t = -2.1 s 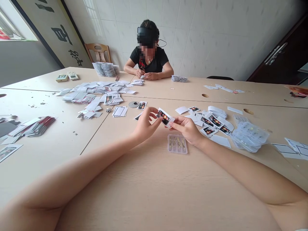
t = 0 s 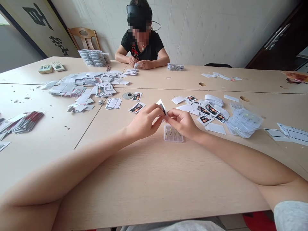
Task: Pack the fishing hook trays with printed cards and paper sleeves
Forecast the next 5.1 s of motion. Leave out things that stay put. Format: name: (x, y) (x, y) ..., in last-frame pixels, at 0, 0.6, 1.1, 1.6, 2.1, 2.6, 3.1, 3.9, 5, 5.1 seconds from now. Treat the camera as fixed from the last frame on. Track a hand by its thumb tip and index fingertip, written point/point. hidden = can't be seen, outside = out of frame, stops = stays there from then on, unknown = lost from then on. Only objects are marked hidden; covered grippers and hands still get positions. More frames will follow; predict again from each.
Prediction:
printed picture sticker: (162, 108) (162, 117) (160, 117) (156, 112) (153, 110) (165, 113) (167, 114) (164, 115) stops
white backing paper: hidden hidden (164, 121) (164, 119) (165, 118) (168, 119) (167, 121) (168, 109) (165, 111) (165, 111)
left hand: (162, 118)/(163, 119) (160, 119)/(161, 122) (161, 114)/(159, 117) (155, 109)/(153, 112) (150, 106)/(147, 107) (158, 119)/(161, 121) (160, 125)/(162, 127) (167, 125)/(164, 111) (165, 114)/(160, 114) (164, 114)/(160, 114)
right hand: (164, 118)/(166, 121) (165, 120)/(166, 124) (167, 118)/(169, 122) (169, 117)/(173, 121) (170, 117)/(176, 120) (176, 103)/(171, 117) (171, 110)/(174, 119) (173, 112)/(175, 117) (167, 115)/(166, 121) (168, 114)/(165, 120)

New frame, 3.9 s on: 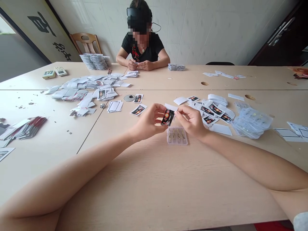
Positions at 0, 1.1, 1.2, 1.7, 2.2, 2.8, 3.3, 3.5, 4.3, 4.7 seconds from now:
printed picture sticker: (167, 117) (166, 119) (166, 119) (167, 120) (168, 121) (167, 123) (166, 124) (166, 125) (165, 120) (165, 119)
left hand: (170, 127)/(167, 113) (168, 116)/(163, 116) (168, 116)/(163, 117) (167, 117)/(164, 119) (167, 119)/(165, 118) (167, 119)/(165, 119) (166, 123)/(164, 124) (166, 122)/(163, 126) (169, 120)/(163, 115) (171, 118)/(164, 115)
right hand: (177, 113)/(179, 119) (171, 117)/(169, 123) (171, 116)/(169, 122) (172, 114)/(168, 119) (173, 112)/(171, 118) (175, 110)/(172, 115) (174, 111)/(173, 117) (174, 111)/(173, 117) (174, 110)/(172, 116) (171, 116)/(171, 118)

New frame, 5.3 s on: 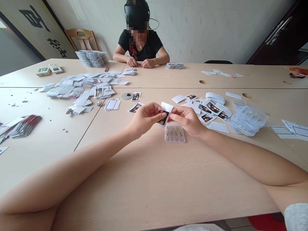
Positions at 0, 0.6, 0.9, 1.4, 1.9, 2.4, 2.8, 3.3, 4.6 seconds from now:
printed picture sticker: (164, 118) (165, 119) (165, 119) (165, 124) (164, 125) (165, 125) (165, 121) (165, 115) (165, 127)
white backing paper: (167, 109) (169, 111) (169, 111) (170, 115) (169, 114) (170, 114) (169, 112) (168, 109) (170, 129)
left hand: (169, 115)/(163, 114) (169, 115)/(165, 115) (169, 116)/(164, 115) (171, 122)/(167, 120) (172, 122)/(166, 121) (172, 121)/(167, 120) (170, 118)/(166, 117) (169, 122)/(167, 114) (171, 121)/(169, 122)
right hand: (169, 116)/(169, 120) (170, 117)/(172, 120) (171, 117)/(174, 121) (172, 121)/(171, 123) (171, 120)/(175, 124) (172, 119)/(174, 123) (171, 118)/(171, 123) (169, 123)/(164, 125) (173, 132)/(174, 136)

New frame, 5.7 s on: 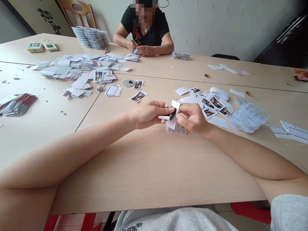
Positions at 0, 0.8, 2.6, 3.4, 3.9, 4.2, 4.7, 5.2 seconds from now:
printed picture sticker: (170, 116) (168, 118) (166, 113) (154, 94) (158, 97) (158, 96) (159, 97) (159, 99)
white backing paper: (174, 117) (173, 119) (173, 115) (219, 92) (245, 80) (244, 79) (224, 81) (220, 89)
left hand: (177, 111)/(174, 114) (176, 114)/(174, 117) (173, 108)/(172, 110) (159, 101)/(156, 92) (160, 104)/(159, 94) (160, 104)/(159, 95) (160, 105)/(160, 95) (165, 107)/(165, 97)

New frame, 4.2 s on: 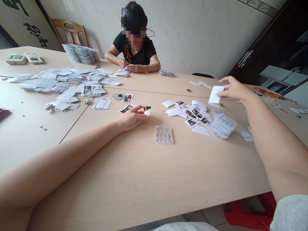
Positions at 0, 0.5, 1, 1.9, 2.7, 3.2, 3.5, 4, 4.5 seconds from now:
printed picture sticker: (147, 110) (148, 111) (148, 113) (157, 120) (177, 127) (179, 124) (176, 127) (179, 128) (179, 130)
white backing paper: (216, 96) (202, 96) (200, 103) stops
left hand: (149, 118)/(148, 109) (149, 118)/(149, 109) (154, 120)/(153, 110) (160, 128)/(164, 116) (160, 131)/(169, 130) (162, 138)/(160, 123) (161, 142)/(158, 128) (161, 139)/(157, 125) (161, 138)/(158, 125)
right hand: (217, 96)/(217, 85) (204, 95)/(205, 96) (191, 88)/(193, 88) (157, 119)/(163, 119) (183, 125)/(181, 126) (178, 126)/(179, 129) (175, 127)/(174, 129) (177, 126)/(176, 129) (178, 127)/(177, 131)

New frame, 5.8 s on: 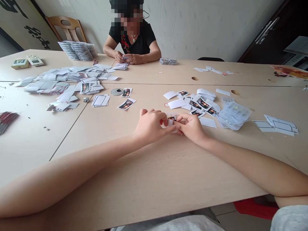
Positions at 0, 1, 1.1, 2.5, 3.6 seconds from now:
printed picture sticker: (172, 121) (166, 126) (166, 126) (168, 120) (171, 123)
left hand: (178, 127)/(163, 128) (160, 129)/(170, 128) (161, 129)/(170, 127) (167, 121)/(161, 127) (168, 124)/(165, 126)
right hand: (171, 123)/(179, 126) (171, 126)/(169, 124) (171, 125)/(169, 125) (174, 121)/(178, 129) (174, 121)/(170, 121)

